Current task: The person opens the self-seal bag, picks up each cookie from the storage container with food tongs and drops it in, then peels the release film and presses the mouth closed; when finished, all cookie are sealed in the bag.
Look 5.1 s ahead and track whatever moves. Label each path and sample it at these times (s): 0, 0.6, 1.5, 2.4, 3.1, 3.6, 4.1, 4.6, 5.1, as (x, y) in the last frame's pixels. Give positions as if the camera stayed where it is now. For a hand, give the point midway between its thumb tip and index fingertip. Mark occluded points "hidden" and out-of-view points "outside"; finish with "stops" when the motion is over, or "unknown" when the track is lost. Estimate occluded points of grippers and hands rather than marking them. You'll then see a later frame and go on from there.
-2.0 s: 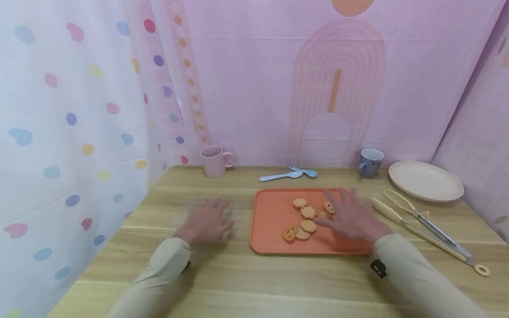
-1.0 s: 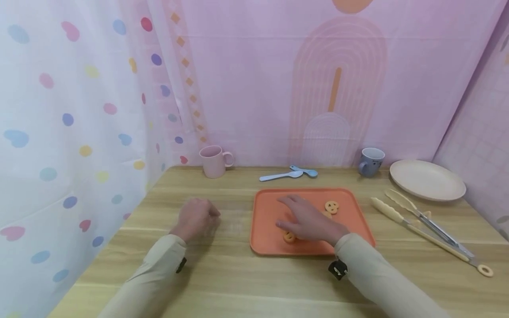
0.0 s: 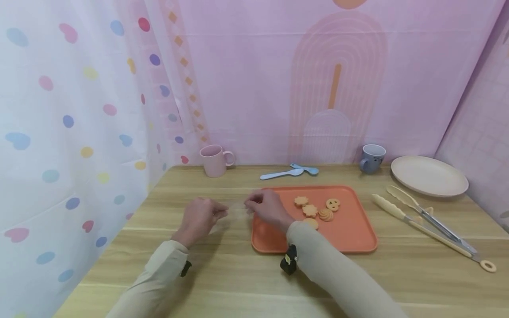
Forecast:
cream-tipped food tongs: (429, 223) (429, 223) (429, 223) (424, 219) (404, 207) (372, 206) (369, 205) (366, 202) (345, 193)
swirl cookie: (325, 215) (325, 215) (325, 215) (325, 215) (325, 215) (325, 215) (325, 215) (321, 209) (299, 203)
left hand: (217, 209) (213, 202) (212, 207) (206, 209) (208, 212) stops
right hand: (234, 202) (243, 210) (371, 195) (407, 218) (379, 207) (351, 207) (347, 206) (346, 203) (324, 196)

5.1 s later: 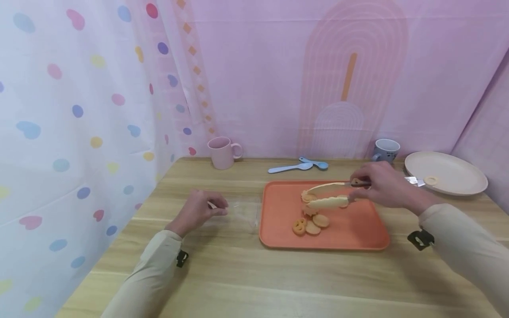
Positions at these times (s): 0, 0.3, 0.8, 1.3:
cream-tipped food tongs: (359, 191) (333, 192) (299, 199) (283, 205)
swirl cookie: (309, 199) (286, 201) (256, 212) (242, 213)
right hand: (335, 192) (310, 192) (282, 202) (265, 208)

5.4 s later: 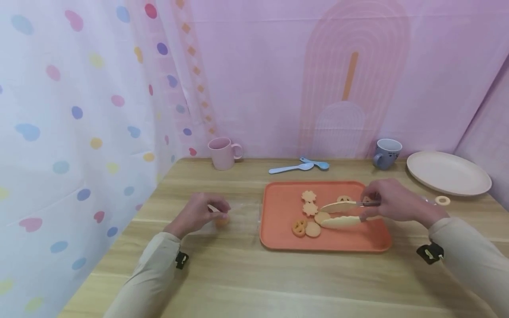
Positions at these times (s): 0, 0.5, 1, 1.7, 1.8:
cream-tipped food tongs: (371, 210) (364, 203) (312, 207) (272, 210) (269, 210)
plain round cookie: (322, 217) (315, 210) (266, 215) (234, 215) (231, 215)
right hand: (346, 212) (342, 207) (291, 210) (256, 214) (254, 213)

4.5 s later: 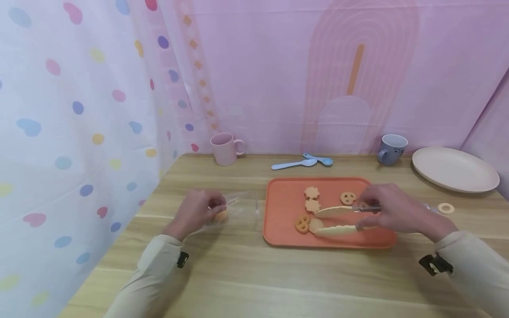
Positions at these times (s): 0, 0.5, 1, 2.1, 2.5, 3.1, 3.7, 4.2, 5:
cream-tipped food tongs: (367, 217) (366, 219) (341, 203) (273, 210) (260, 209) (257, 209) (317, 218) (350, 221) (346, 220)
plain round cookie: (316, 225) (317, 224) (289, 208) (235, 211) (225, 211) stops
right hand: (341, 217) (342, 218) (319, 205) (257, 212) (249, 210) (248, 211) (298, 219) (332, 225) (328, 223)

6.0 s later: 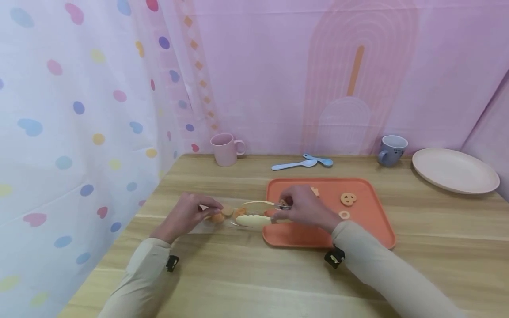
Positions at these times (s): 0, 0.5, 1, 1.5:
cream-tipped food tongs: (281, 213) (271, 212) (254, 208) (260, 209)
dark smiley cookie: (240, 214) (231, 209) (217, 208) (216, 211)
right hand: (264, 216) (256, 213) (241, 211) (248, 211)

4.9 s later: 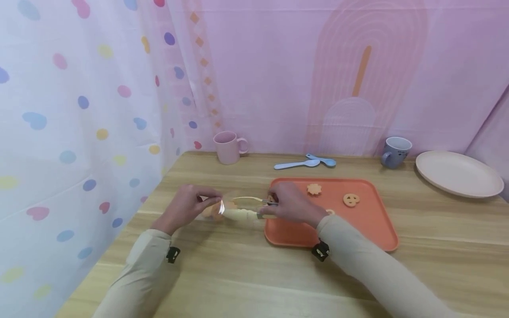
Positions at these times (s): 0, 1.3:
cream-tipped food tongs: (266, 208) (250, 203)
right hand: (254, 209) (238, 205)

